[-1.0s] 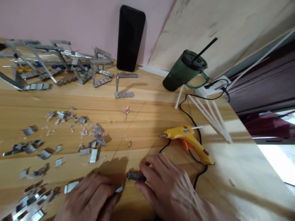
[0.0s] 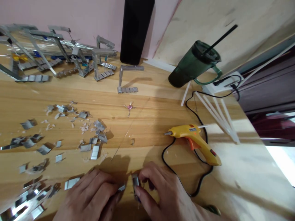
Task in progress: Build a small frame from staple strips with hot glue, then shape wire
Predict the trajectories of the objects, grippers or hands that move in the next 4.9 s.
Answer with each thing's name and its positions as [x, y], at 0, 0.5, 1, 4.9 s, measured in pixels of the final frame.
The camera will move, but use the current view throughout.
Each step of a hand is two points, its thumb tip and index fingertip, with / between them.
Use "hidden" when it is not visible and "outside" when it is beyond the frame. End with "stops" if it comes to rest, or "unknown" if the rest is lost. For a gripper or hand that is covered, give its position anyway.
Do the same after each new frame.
short staple assembly with wire: [136, 185] [139, 188] [143, 186] hidden

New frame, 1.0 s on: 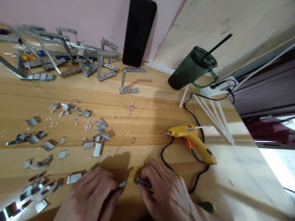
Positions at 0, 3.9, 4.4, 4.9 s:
short staple assembly with wire: [143, 182] hidden hidden [133, 189]

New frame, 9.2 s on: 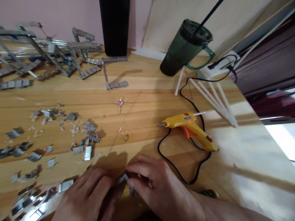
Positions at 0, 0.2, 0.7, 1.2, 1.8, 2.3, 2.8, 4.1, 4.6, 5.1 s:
long L-shaped staple assembly: [119, 182] [119, 182] [91, 213] [91, 213] [91, 213] [91, 213] [91, 213] [91, 213] [91, 213] hidden
shiny straight staple strip: [88, 153] [88, 153] [88, 153] [88, 153] [88, 153] hidden hidden [56, 162] [63, 163] [63, 163]
small gray staple piece: hidden hidden hidden hidden hidden hidden hidden hidden [49, 146] [25, 152]
left hand: [117, 188]/[115, 187] [115, 188]/[115, 186] [86, 187]/[93, 182] outside/[45, 195] outside/[49, 191] [90, 151]/[101, 143] [46, 142]/[52, 149] [48, 152]/[57, 154] [51, 152]/[57, 153] [16, 146]/[35, 157]
right hand: [130, 178]/[126, 183] [131, 177]/[124, 182] [163, 178]/[152, 173] [190, 207]/[180, 203] outside/[169, 213] [152, 192]/[143, 184] [136, 120]/[137, 125] [108, 138]/[111, 140] [45, 168]/[61, 160] [36, 169]/[61, 158]

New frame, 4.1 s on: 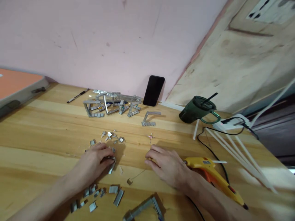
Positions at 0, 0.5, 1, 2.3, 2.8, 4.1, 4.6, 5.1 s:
shiny straight staple strip: [112, 168] [124, 168] [129, 166] [124, 177] stops
small gray staple piece: hidden [122, 154] [116, 153] [112, 153] [113, 157] [109, 150] [107, 150] [111, 146]
small shiny staple piece: hidden hidden hidden hidden [117, 155] [111, 146] [111, 149] [119, 141]
left hand: [113, 158]/[115, 161] [125, 157]/[124, 159] [118, 149]/[116, 158] [113, 148]/[111, 156] [115, 152]/[115, 158] [113, 146]/[114, 141] [113, 150]/[114, 144] [112, 149]/[112, 154]
right hand: [148, 160]/[148, 162] [121, 165]/[126, 164] [125, 163]/[130, 162] [120, 151]/[117, 151] [118, 159]/[115, 156] [115, 147]/[112, 149] [113, 147]/[114, 151] [122, 140]/[123, 144]

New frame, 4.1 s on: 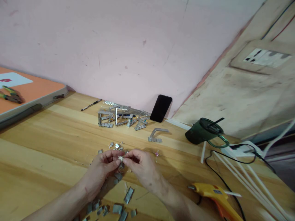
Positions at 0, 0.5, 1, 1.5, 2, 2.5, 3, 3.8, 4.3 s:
small gray staple piece: [119, 163] [118, 162] [121, 158] [134, 161] [164, 151] [166, 149] [143, 139] [159, 126] hidden
small shiny staple piece: [121, 158] [122, 161] [129, 154] [140, 160] [172, 146] [165, 152] [136, 156] [169, 134] hidden
left hand: [124, 158]/[124, 153] [125, 163]/[124, 157] [121, 162]/[121, 167] [140, 161]/[136, 167] [168, 149]/[166, 152] [170, 148]/[166, 149] [145, 138]/[144, 137] [167, 128]/[165, 126] [166, 130]/[164, 128]
right hand: [124, 159]/[121, 161] [124, 160]/[124, 164] [132, 154]/[132, 158] [142, 162]/[140, 165] [171, 143]/[169, 147] [164, 150]/[166, 155] [137, 158]/[137, 160] [170, 132]/[166, 131] unknown

